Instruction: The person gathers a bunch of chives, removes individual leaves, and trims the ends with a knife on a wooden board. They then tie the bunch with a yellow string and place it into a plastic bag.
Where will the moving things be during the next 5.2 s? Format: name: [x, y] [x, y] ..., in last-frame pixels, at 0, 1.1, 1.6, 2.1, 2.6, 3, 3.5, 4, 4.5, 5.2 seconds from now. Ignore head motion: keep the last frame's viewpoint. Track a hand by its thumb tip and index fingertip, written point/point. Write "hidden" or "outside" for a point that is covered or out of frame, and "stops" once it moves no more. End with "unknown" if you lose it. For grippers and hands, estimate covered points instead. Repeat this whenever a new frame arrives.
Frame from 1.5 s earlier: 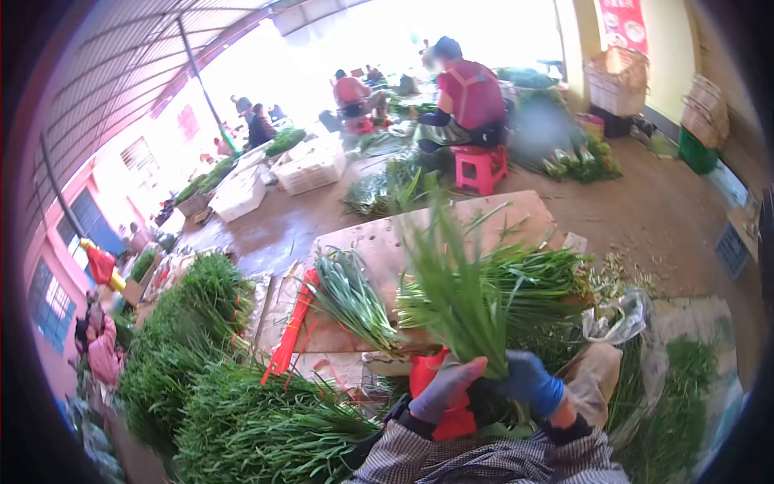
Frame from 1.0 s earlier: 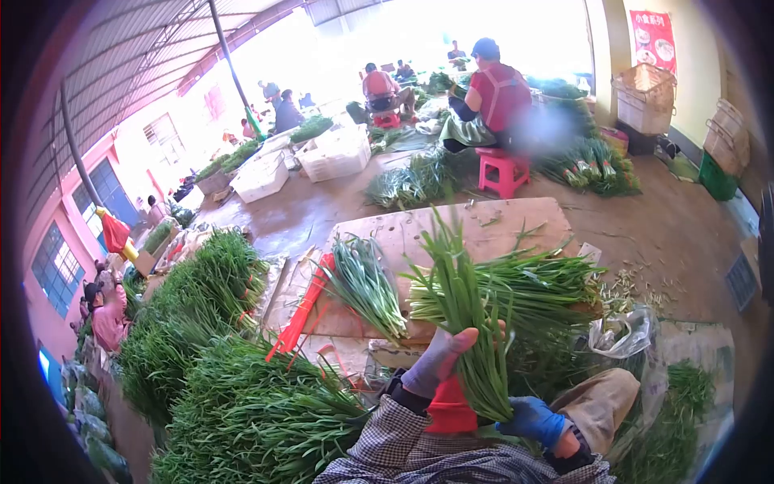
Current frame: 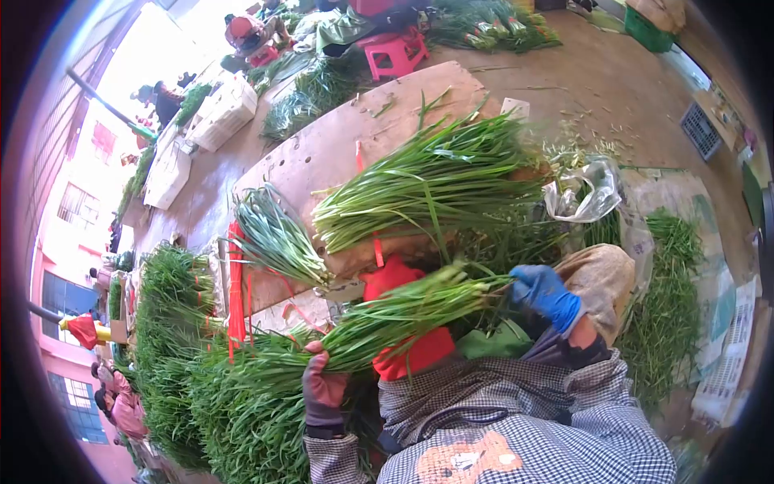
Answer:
bunch of green chives: [369, 329] [365, 335] [363, 338] [375, 340] [366, 350] [364, 358] [360, 367] [354, 359] [352, 357] [355, 352]
left hand: [323, 357]/[311, 345] [325, 360]/[314, 341] [321, 356]/[312, 339] [333, 355]/[324, 338] [326, 359]/[319, 341] [327, 365]/[321, 353] [321, 373]/[314, 361] [317, 375]/[308, 362] [316, 377]/[310, 361] [322, 378]/[314, 365]
right hand: [511, 295]/[508, 288] [533, 287]/[537, 286] [439, 289]/[436, 269] [461, 279]/[453, 275] [465, 292]/[467, 291] [503, 274]/[505, 279] [507, 288]/[504, 290] [490, 303]/[495, 274] [525, 272]/[527, 263] [487, 297]/[486, 294]

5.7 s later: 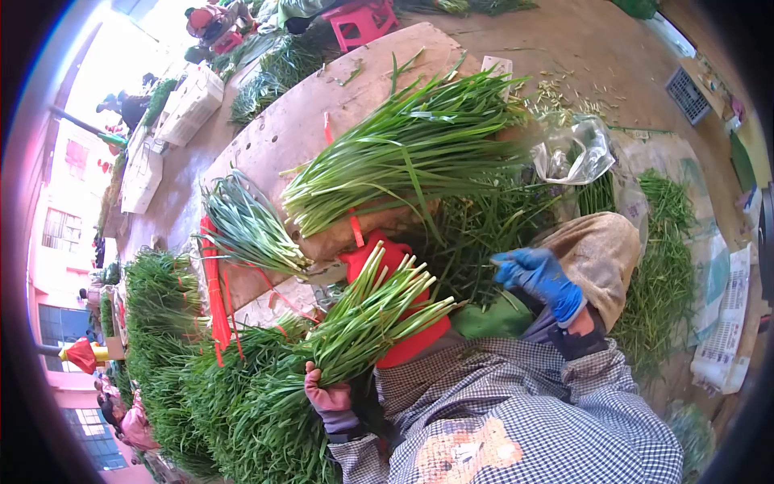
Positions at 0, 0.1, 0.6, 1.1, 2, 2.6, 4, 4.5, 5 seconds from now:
right hand: [502, 262]/[496, 266] [469, 293]/[466, 299] [507, 286]/[509, 287] [404, 323]/[416, 307] [429, 289]/[426, 289] [560, 231]/[564, 216] [444, 294]/[446, 299] [543, 238]/[553, 233] [417, 317]/[412, 303]

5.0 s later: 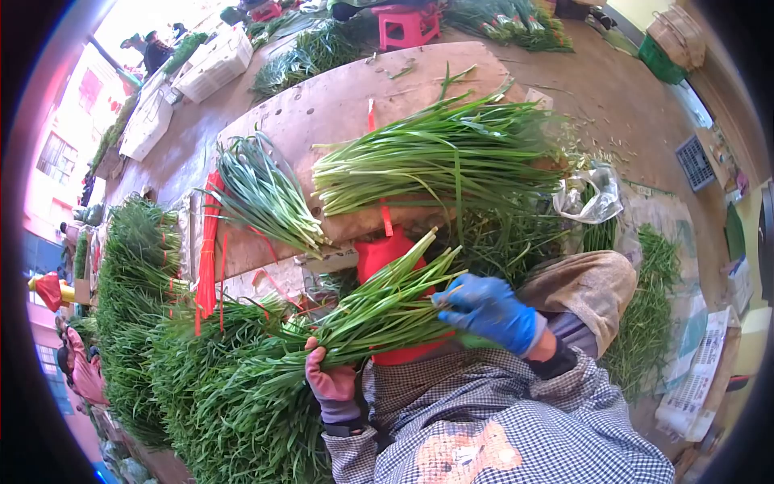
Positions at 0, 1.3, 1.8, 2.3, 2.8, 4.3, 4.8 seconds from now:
left hand: [317, 352]/[309, 334] [315, 351]/[311, 333] [313, 350]/[310, 332] [312, 351]/[305, 332] [304, 363]/[294, 348] [318, 361]/[310, 348] [319, 362]/[312, 341]
right hand: [444, 314]/[441, 299] [609, 233]/[607, 231] [520, 285]/[526, 273] [449, 275]/[454, 262] [551, 255]/[555, 252] [533, 282]/[535, 265] [470, 319]/[473, 314]

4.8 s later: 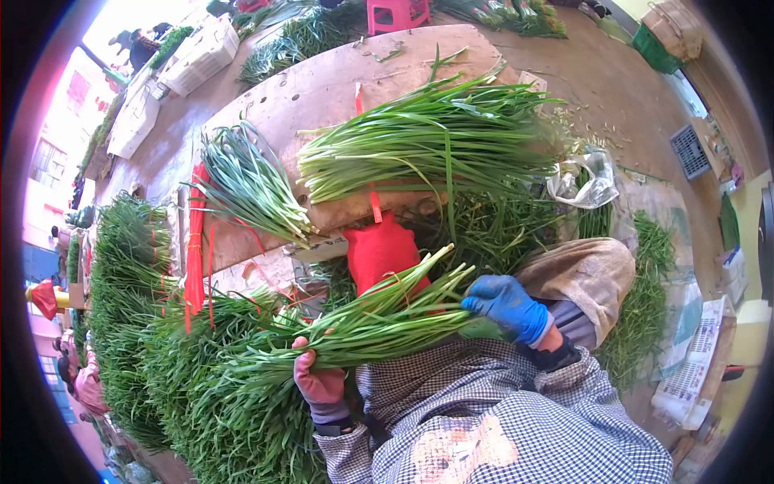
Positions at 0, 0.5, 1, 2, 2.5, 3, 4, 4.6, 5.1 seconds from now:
bunch of green chives: [345, 339] [350, 329] [352, 333] [459, 335] [469, 319] [461, 325] [384, 318] [366, 316] [370, 307]
few thin chive stalks: hidden [526, 256] [573, 246] [526, 279] [498, 285] [642, 278] hidden hidden hidden
left hand: [309, 357]/[301, 336] [305, 353]/[301, 333] [296, 360]/[294, 335] [412, 304]/[431, 288] [446, 277]/[466, 253] [419, 290]/[439, 263] [347, 304]/[351, 273] [319, 300]/[324, 273] [334, 287]/[343, 263]
right hand: [464, 308]/[467, 303] [597, 236]/[597, 242] [656, 240]/[651, 247] [558, 285]/[553, 276] [524, 305]/[523, 298] [675, 313]/[676, 308] [466, 309]/[462, 294] [493, 326]/[496, 315] [448, 305]/[451, 258]

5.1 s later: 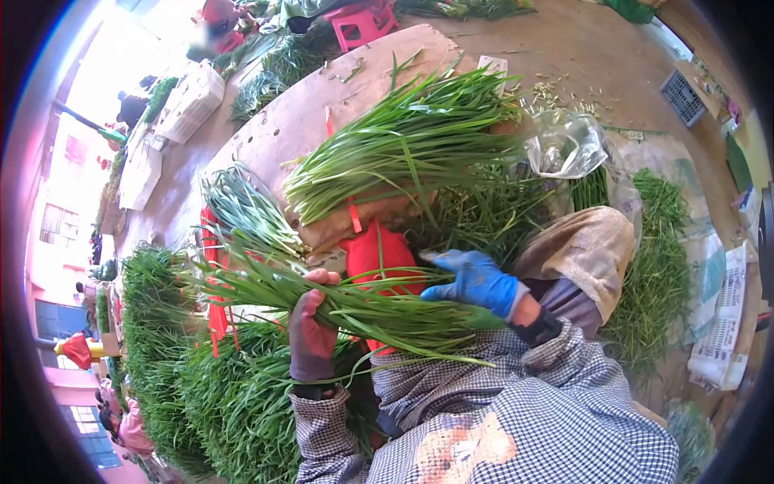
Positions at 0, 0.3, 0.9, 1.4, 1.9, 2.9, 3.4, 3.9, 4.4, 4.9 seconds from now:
bunch of green chives: [351, 307] [320, 274] [418, 209] [433, 191] [383, 161] [375, 190] [381, 197] [383, 201] [384, 202] [382, 207]
left hand: [316, 294]/[322, 273] [320, 264]/[329, 241] [294, 227]/[311, 199] [403, 356]/[396, 327] [430, 313]/[458, 282] [429, 236]/[441, 232] [390, 246]/[428, 228] [407, 256]/[433, 235] [407, 253]/[432, 237] [398, 251]/[430, 234]
right hand: [425, 298]/[427, 253] [406, 339]/[390, 279] [426, 280]/[424, 260] [429, 260]/[422, 229] [386, 249]/[381, 234] [451, 287]/[456, 295] [457, 294]/[465, 296] [447, 281]/[452, 286] [532, 240]/[534, 243] [444, 271]/[447, 277]

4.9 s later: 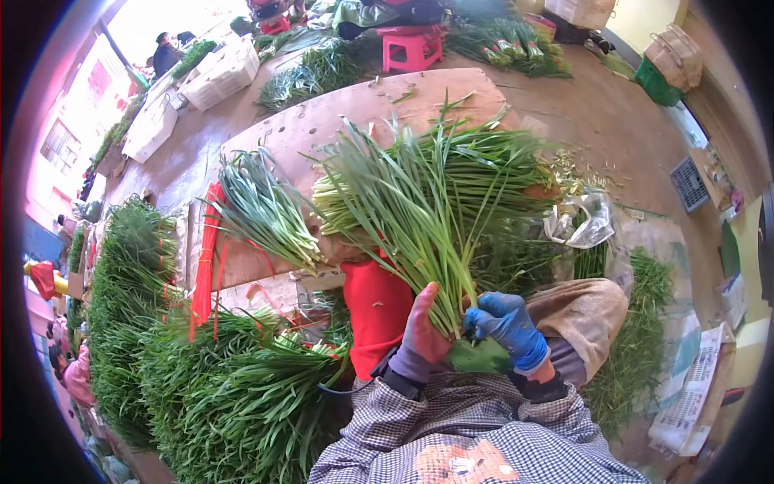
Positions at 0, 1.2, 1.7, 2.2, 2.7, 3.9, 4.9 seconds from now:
left hand: [429, 285]/[459, 275] [453, 302]/[458, 293] [450, 297]/[453, 285] [441, 293]/[444, 280] [441, 306]/[457, 288] [441, 312]/[457, 302] [436, 307]/[457, 295]
right hand: [469, 313]/[469, 318] [467, 302]/[470, 294] [464, 318]/[475, 314] [496, 313]/[507, 320] [454, 325]/[459, 332] [458, 283]/[462, 284] [459, 345]/[471, 343]

